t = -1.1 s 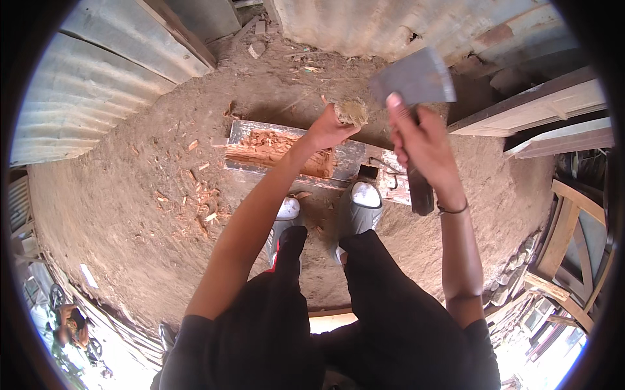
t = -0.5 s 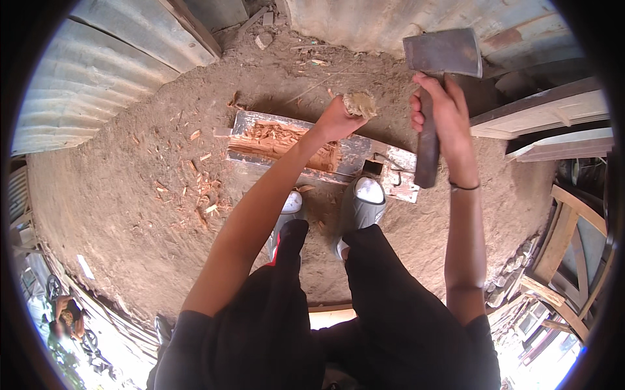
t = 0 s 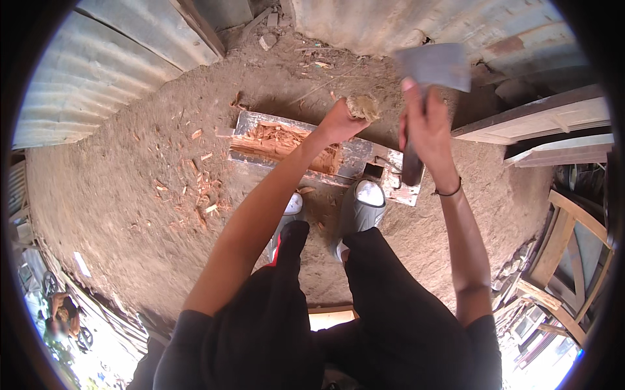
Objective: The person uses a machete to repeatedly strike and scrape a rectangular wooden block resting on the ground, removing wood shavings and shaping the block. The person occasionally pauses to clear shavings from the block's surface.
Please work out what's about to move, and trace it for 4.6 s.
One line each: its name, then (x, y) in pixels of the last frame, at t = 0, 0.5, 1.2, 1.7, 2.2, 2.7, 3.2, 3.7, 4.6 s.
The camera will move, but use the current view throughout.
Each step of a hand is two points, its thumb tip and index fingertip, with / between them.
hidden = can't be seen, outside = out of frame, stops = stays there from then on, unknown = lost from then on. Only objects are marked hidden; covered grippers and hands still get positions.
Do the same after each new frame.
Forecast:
hatchet with dark wooden handle: (423, 102) (409, 118) (437, 117) (484, 104) (442, 135) (426, 135) (422, 134) (424, 118) (439, 206)
chisel with frayed wooden handle: (353, 116) (352, 114) (351, 110) (342, 138) (330, 113) (333, 132) (339, 105) (341, 105) (362, 164)
left hand: (369, 121)/(371, 108) (369, 120)/(369, 109) (365, 112)/(365, 105) (362, 127)/(357, 115) (354, 110)/(344, 96) (355, 132)/(355, 119) (358, 112)/(355, 100) (357, 107)/(351, 109) (362, 174)/(363, 164)
right hand: (399, 90)/(401, 105) (398, 110)/(398, 119) (433, 96)/(418, 108) (496, 77)/(459, 82) (447, 114)/(421, 122) (413, 143)/(410, 149) (413, 135)/(410, 143) (421, 113)/(411, 121) (429, 204)/(424, 203)

